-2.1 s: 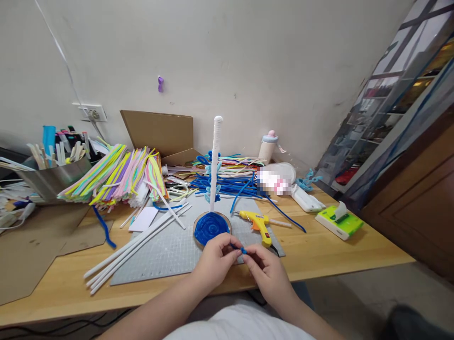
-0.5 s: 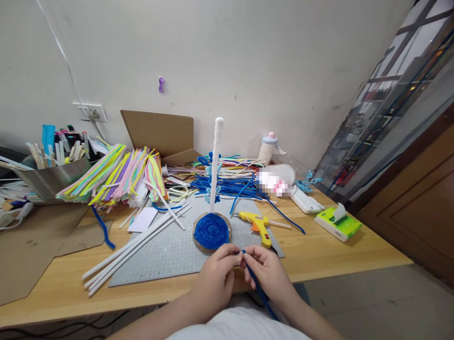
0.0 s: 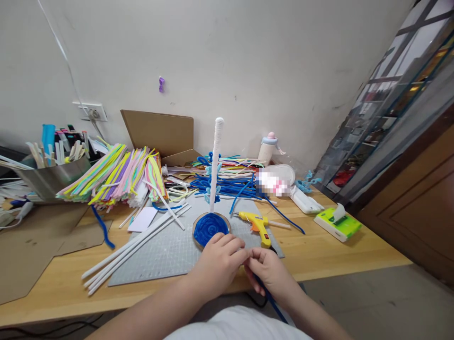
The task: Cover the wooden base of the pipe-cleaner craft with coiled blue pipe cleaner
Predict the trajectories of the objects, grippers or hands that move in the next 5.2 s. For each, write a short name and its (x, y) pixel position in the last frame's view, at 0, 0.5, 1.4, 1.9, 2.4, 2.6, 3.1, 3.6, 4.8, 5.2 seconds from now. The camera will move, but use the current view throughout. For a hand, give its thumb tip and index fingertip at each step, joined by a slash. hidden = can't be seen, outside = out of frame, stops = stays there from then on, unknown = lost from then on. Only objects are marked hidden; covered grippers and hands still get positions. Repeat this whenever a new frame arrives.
blue pipe cleaner: (268, 296) (270, 296) (272, 301) (269, 293) (261, 285) (261, 287) (253, 274) (246, 263) (266, 298) (244, 262)
left hand: (242, 258)/(249, 257) (241, 258)/(250, 258) (244, 257)/(247, 258) (242, 257)/(243, 259) (242, 256)/(244, 258) (240, 256)/(244, 258) (239, 259)/(241, 262) stops
right hand: (241, 255)/(247, 267) (242, 257)/(248, 269) (243, 256)/(249, 267) (243, 256)/(249, 267) (246, 256)/(243, 264) (245, 255)/(244, 262) (246, 264)/(250, 273) (244, 261)/(250, 269) (242, 257)/(250, 264) (242, 266)/(250, 274)

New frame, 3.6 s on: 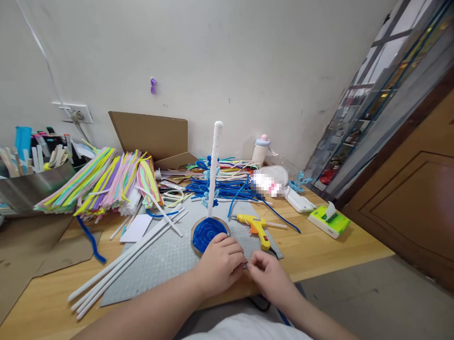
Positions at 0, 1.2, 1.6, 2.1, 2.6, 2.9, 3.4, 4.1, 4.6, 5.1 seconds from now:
wooden base with blue coil and white pole: (210, 228) (210, 228) (210, 228) (210, 228) (212, 223) (210, 211) (209, 203) (208, 207) stops
blue pipe cleaner: (248, 267) (271, 303) (247, 266) (247, 267) (272, 280) (285, 274) (304, 277) (228, 269) (218, 266) (232, 259)
blue pipe cleaner: (237, 195) (237, 195) (237, 195) (237, 195) (237, 195) (237, 195) (237, 195) (237, 195) (239, 185) (283, 218)
left hand: (241, 264)/(244, 266) (240, 262)/(243, 264) (240, 265)/(241, 267) (240, 266)/(240, 268) (225, 256)/(222, 230) (215, 231)/(207, 216) (236, 237)/(230, 213) (191, 267)/(205, 307) (194, 267)/(211, 291) (232, 271)/(232, 272)
right hand: (247, 265)/(253, 274) (244, 261)/(253, 268) (246, 271)/(254, 279) (246, 270)/(254, 277) (269, 286)/(258, 264) (292, 284)/(272, 259) (328, 304)/(317, 299) (259, 194)/(253, 193) (235, 184)/(233, 187) (297, 232)/(285, 223)

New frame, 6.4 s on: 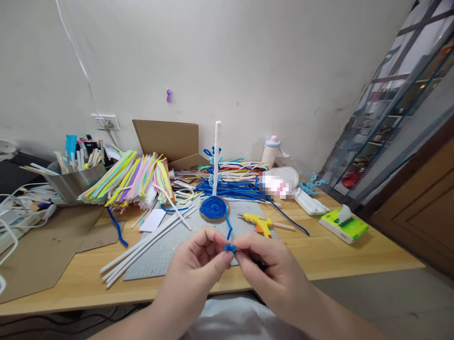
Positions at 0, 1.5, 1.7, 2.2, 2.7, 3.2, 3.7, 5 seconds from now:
blue pipe cleaner: (229, 242) (229, 239) (229, 241) (223, 262) (212, 276) (216, 268) (217, 240) (219, 241)
blue pipe cleaner: (241, 252) (235, 250) (235, 249) (235, 257) (255, 257) (256, 257) (240, 265) (259, 278)
left hand: (240, 251)/(228, 248) (222, 262)/(238, 268) (226, 257)/(232, 256) (227, 263)/(246, 251) (228, 260)/(241, 255) (226, 260)/(236, 258) (231, 265)/(231, 276) (237, 272)/(240, 284)
right hand: (239, 254)/(228, 264) (233, 246)/(236, 257) (233, 245)/(234, 256) (232, 257)/(235, 265) (233, 260)/(238, 268) (235, 260)/(241, 271) (238, 266)/(247, 272) (249, 273)/(253, 278)

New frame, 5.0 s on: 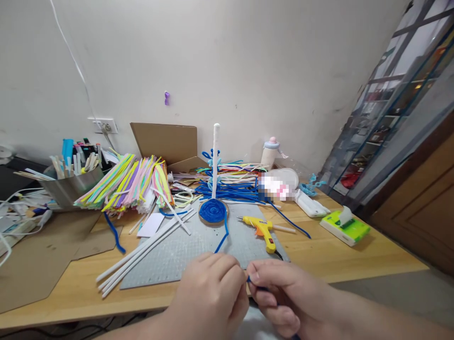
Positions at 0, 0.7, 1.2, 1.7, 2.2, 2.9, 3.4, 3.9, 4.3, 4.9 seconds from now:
blue pipe cleaner: (218, 248) (218, 249) (200, 260) (195, 264) (201, 274) stops
blue pipe cleaner: (260, 287) (275, 295) (252, 295) (254, 288) (317, 280) (318, 285) (316, 284) (316, 283) (313, 282) (311, 282)
left hand: (237, 281)/(241, 295) (238, 278)/(243, 289) (237, 295)/(245, 299) (233, 291)/(242, 297) (195, 214)/(204, 209) (198, 218)/(203, 216) (203, 216)/(203, 216) (204, 217)/(203, 215) (203, 216)/(203, 215) (204, 216)/(203, 206)
right hand: (250, 282)/(254, 288) (255, 283)/(261, 278) (257, 305)/(268, 314) (256, 291)/(263, 289) (264, 291)/(272, 306) (266, 296)/(271, 309) (266, 299)/(272, 312) (266, 298)/(273, 311) (264, 298)/(269, 310) (262, 295)/(266, 308)

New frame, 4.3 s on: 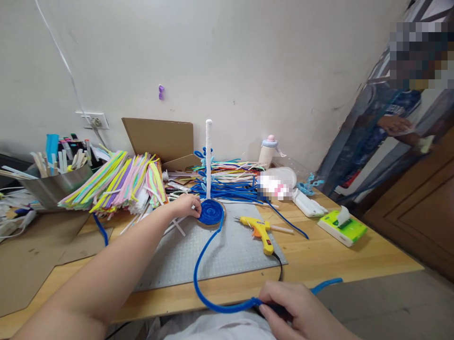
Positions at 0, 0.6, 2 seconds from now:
blue pipe cleaner: (196, 281) (194, 279) (205, 244)
blue pipe cleaner: (314, 290) (311, 290) (183, 255)
blue pipe cleaner: (288, 222) (288, 222) (273, 207)
left hand: (199, 216)/(199, 216) (199, 216)/(198, 207) (193, 264)/(199, 261)
right hand: (262, 307)/(267, 320) (259, 303)/(264, 317) (275, 210)/(276, 210)

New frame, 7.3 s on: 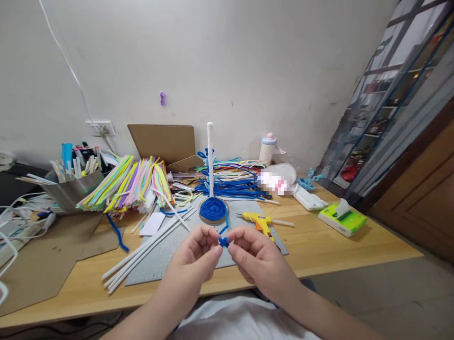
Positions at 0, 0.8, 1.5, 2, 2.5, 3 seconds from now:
blue pipe cleaner: (221, 242) (162, 292) (224, 247) (162, 286) (155, 286) (213, 264)
blue pipe cleaner: (227, 243) (255, 281) (229, 247) (259, 294) (256, 286) (255, 282)
left hand: (229, 245)/(221, 244) (232, 246)/(224, 247) (233, 249)/(222, 246) (225, 251)/(231, 260) (219, 256)/(236, 250) (222, 262)/(229, 266)
right hand: (229, 245)/(226, 244) (229, 241)/(231, 249) (226, 248)/(228, 253) (232, 242)/(234, 252) (228, 251)/(227, 253) (230, 264)/(236, 268)

